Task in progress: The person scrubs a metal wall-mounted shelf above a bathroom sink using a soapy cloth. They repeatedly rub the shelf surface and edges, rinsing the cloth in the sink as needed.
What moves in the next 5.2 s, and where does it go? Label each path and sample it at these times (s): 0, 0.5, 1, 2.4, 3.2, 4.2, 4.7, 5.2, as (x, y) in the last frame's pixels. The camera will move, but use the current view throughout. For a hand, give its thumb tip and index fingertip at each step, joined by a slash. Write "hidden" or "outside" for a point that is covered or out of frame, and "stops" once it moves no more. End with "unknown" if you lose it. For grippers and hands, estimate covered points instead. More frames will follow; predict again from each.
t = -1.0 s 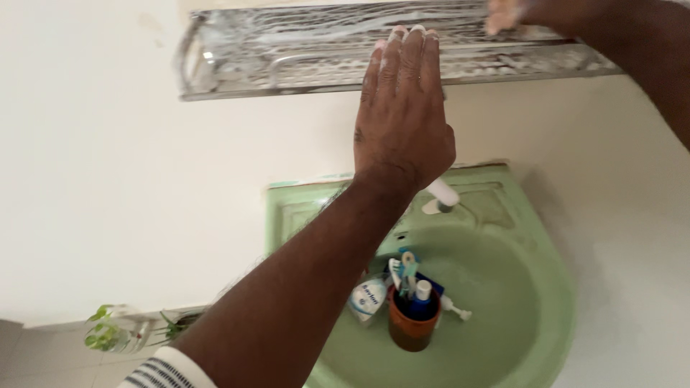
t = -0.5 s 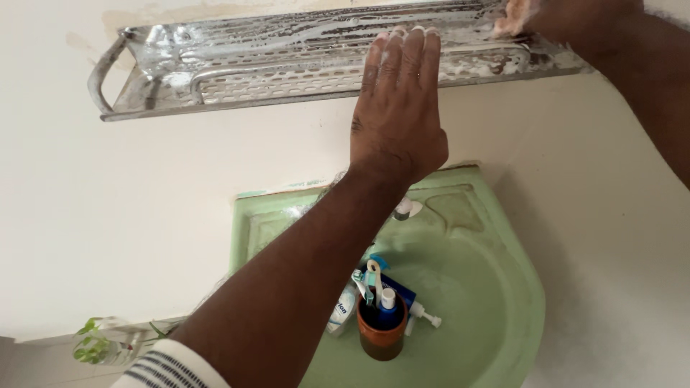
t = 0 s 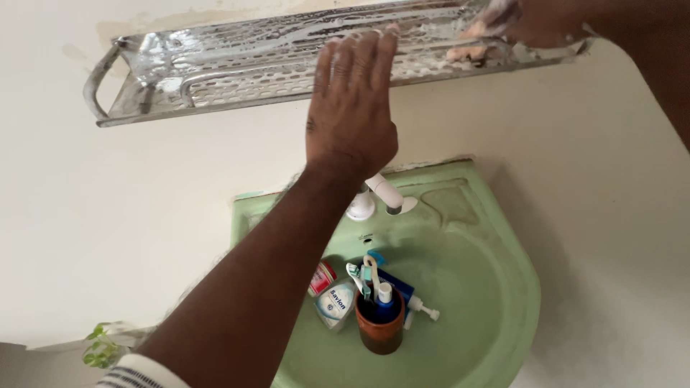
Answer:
small peach soapy cloth: (470, 45) (482, 110) (511, 84) (554, 82) hidden (470, 83) hidden hidden
left hand: (372, 112)/(385, 31) (396, 82)/(400, 40) (410, 87)/(440, 39) (442, 78)/(469, 37) (400, 84)/(421, 41) (353, 90)/(388, 38) (343, 92)/(376, 39) (346, 81)/(352, 37)
right hand: (524, 11)/(518, 13) (481, 64)/(473, 63) (506, 87)/(494, 82) (572, 79)/(564, 70) (491, 57)/(480, 46) (469, 71)/(466, 62) (439, 57)/(426, 47) (452, 65)/(441, 56)

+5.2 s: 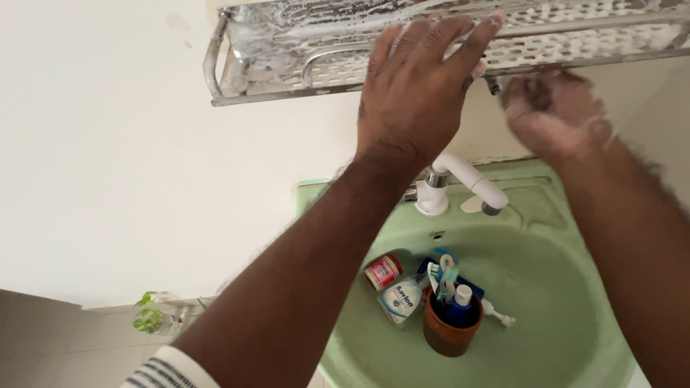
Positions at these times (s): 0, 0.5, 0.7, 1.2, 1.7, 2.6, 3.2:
small peach soapy cloth: hidden hidden (553, 81) (529, 86) (565, 81) (478, 99) hidden
left hand: (469, 69)/(493, 18) (464, 73)/(494, 21) (457, 71)/(489, 20) (448, 73)/(478, 23) (439, 70)/(469, 22) (440, 85)/(470, 40) (430, 92)/(446, 41)
right hand: (560, 56)/(547, 45) (544, 44)/(536, 32) (552, 57)/(550, 46) (561, 78)/(555, 73) (584, 76)/(572, 66) (490, 75)/(479, 66) (483, 79)/(469, 72)

